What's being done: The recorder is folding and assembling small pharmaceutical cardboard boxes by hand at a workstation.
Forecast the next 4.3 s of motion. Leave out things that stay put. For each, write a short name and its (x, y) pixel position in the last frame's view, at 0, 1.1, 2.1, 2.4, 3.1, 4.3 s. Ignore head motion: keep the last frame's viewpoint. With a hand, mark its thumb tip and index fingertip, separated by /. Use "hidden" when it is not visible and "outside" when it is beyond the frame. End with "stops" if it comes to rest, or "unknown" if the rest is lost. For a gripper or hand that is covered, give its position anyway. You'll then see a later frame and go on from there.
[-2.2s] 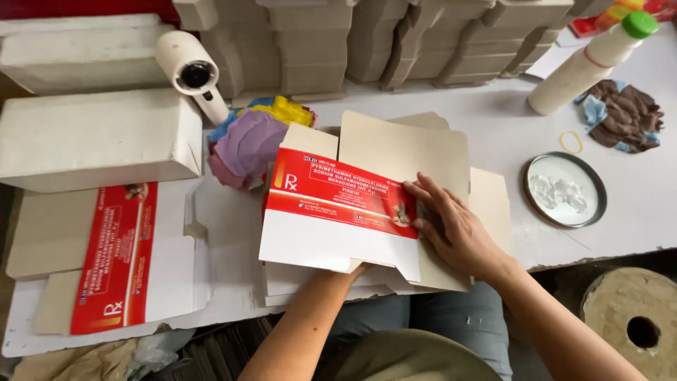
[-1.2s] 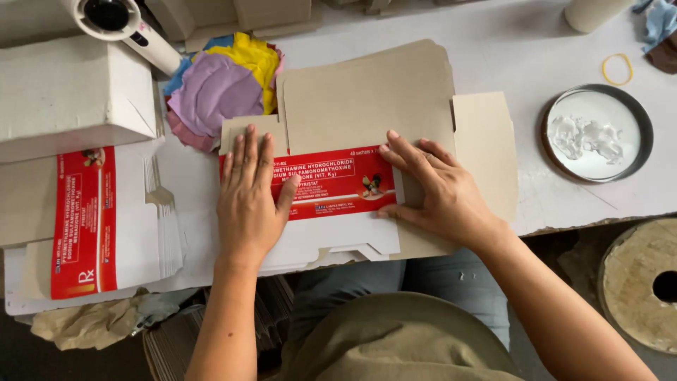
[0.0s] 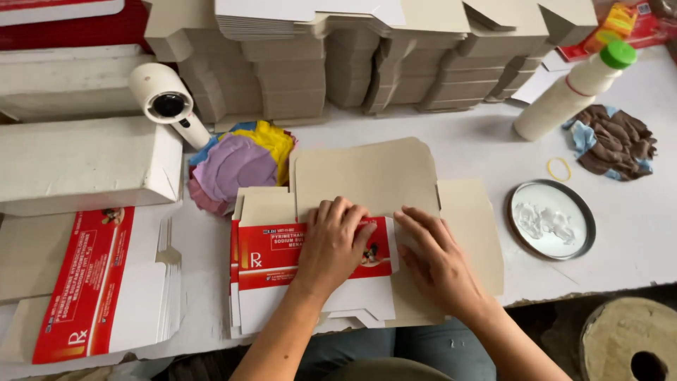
red and white medicine carton: (360, 233) (356, 234) (358, 237) (356, 234) (342, 234) (344, 226)
left hand: (372, 225)/(362, 215) (375, 225)/(366, 217) (376, 225)/(365, 217) (372, 224)/(366, 217) (370, 223)/(364, 219) (384, 237)/(364, 217)
right hand: (401, 252)/(401, 208) (397, 310)/(393, 269) (397, 305)/(400, 258) (448, 291)/(467, 254) (402, 248)/(399, 211) (374, 289)/(400, 203)

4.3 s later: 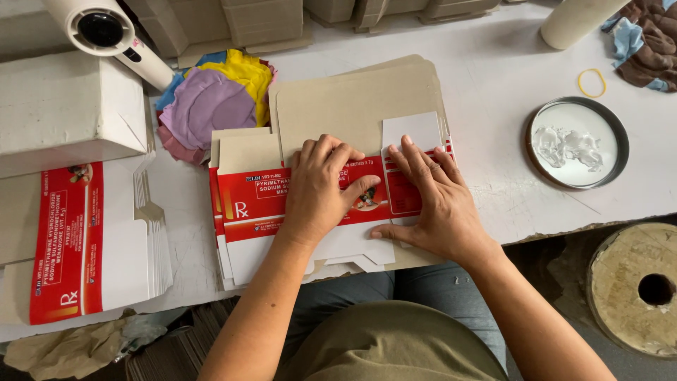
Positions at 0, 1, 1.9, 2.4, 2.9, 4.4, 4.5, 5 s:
red and white medicine carton: (336, 175) (336, 178) (335, 190) hidden hidden hidden hidden hidden
red and white medicine carton: hidden outside (348, 7) (366, 166) (368, 162) (356, 166) (355, 166) (365, 159)
left hand: (382, 185)/(359, 163) (400, 225)/(378, 153) (395, 219)/(370, 149) (274, 151)/(266, 121) (308, 176)/(275, 135) (386, 148)/(367, 143) (386, 148)/(368, 142) (390, 144)/(378, 140)
right hand: (371, 241)/(399, 144) (400, 194)/(403, 145) (403, 73)/(371, 17) (397, 208)/(411, 151) (388, 229)/(414, 142) (530, 167)/(563, 127) (522, 172)/(552, 133) (544, 159)/(573, 131)

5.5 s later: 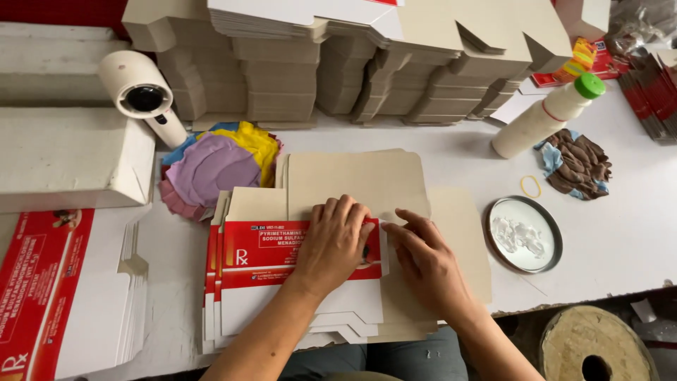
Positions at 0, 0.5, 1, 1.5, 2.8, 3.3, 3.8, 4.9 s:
red and white medicine carton: (349, 238) (341, 240) (344, 236) (342, 236) (346, 236) (332, 241) (331, 232) (334, 226)
right hand: (400, 243)/(386, 223) (395, 249)/(378, 225) (398, 292)/(384, 273) (396, 258)/(381, 234) (462, 267)/(476, 236) (398, 247)/(402, 208) (384, 245)/(392, 207) (356, 289)/(392, 198)

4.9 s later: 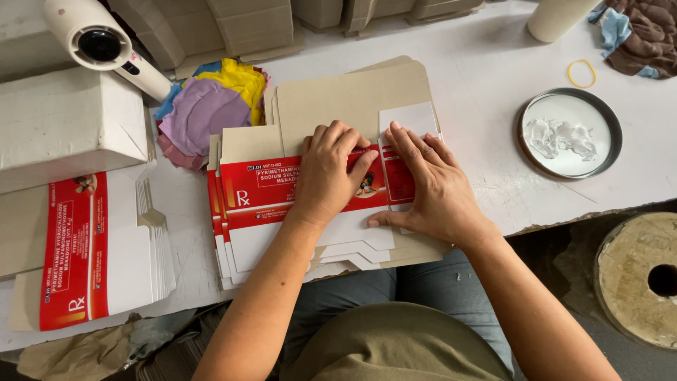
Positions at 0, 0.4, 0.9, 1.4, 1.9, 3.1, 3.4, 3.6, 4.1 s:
red and white medicine carton: (336, 166) (338, 171) (340, 170) (338, 174) (345, 176) (340, 170) (344, 171) (343, 168) (340, 180)
purple, yellow and blue cloth pad: (209, 112) (209, 112) (215, 102) (202, 118) (319, 191) (90, 190) (146, 200) stops
left hand: (378, 155)/(363, 150) (377, 157)/(370, 140) (218, 114)/(226, 98) (190, 162)/(193, 138) (364, 205)/(371, 159) (165, 217)/(163, 172) (286, 182)/(276, 146) (296, 186)/(276, 151) (399, 200)/(395, 150)
right hand: (368, 230)/(397, 124) (402, 179)/(398, 130) (398, 183)/(399, 134) (397, 180)/(403, 128) (398, 183)/(400, 131) (400, 183)/(396, 134) (372, 228)/(403, 128) (371, 231)/(402, 129) (378, 230)/(427, 122)

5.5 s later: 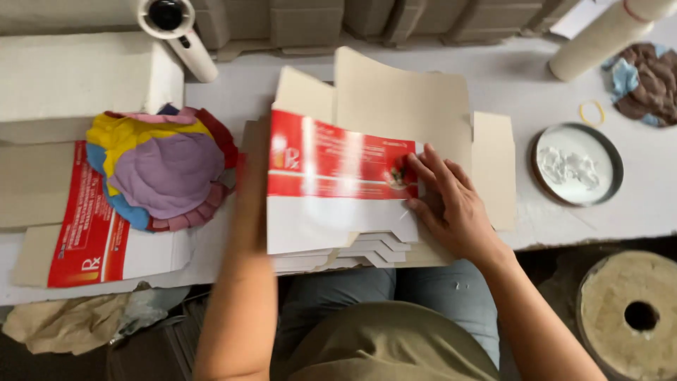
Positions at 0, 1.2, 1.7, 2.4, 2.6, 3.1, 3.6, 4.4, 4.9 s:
red and white medicine carton: (383, 164) (402, 167) (399, 167) (399, 168) (402, 167) (398, 169) (399, 172) (397, 172) (402, 173)
left hand: (246, 130)/(243, 93) (329, 177)/(312, 127) (412, 159)/(394, 145) (414, 165)/(397, 147) (417, 163)/(399, 145) (411, 160)/(402, 149) stops
right hand: (409, 203)/(429, 146) (400, 222)/(435, 142) (482, 210)/(543, 151) (537, 196)/(567, 160) (536, 197)/(567, 169) (515, 200)/(530, 166) (441, 182)/(428, 157) (447, 232)/(427, 200) (447, 246)/(428, 208)

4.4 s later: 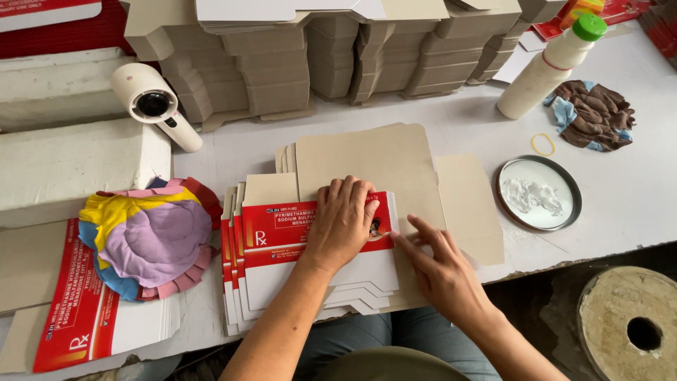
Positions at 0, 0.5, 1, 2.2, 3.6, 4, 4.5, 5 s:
red and white medicine carton: (362, 212) (364, 213) (364, 212) (344, 208) (343, 208) (349, 216) (344, 213) hidden
red and white medicine carton: (360, 8) (360, 8) (360, 8) (360, 8) (360, 8) (360, 8) outside (342, 213)
left hand: (377, 201)/(370, 193) (378, 201)/(371, 193) (378, 200)/(371, 193) (388, 211)/(372, 193) (400, 236)/(383, 187) (401, 240)/(385, 194) (398, 233)/(381, 188) (362, 202)/(350, 179)
right hand: (420, 261)/(397, 234) (423, 275)/(399, 242) (478, 240)/(484, 209) (377, 257)/(399, 178) (379, 262)/(404, 178) (372, 107)/(384, 11) outside (384, 268)/(382, 208)

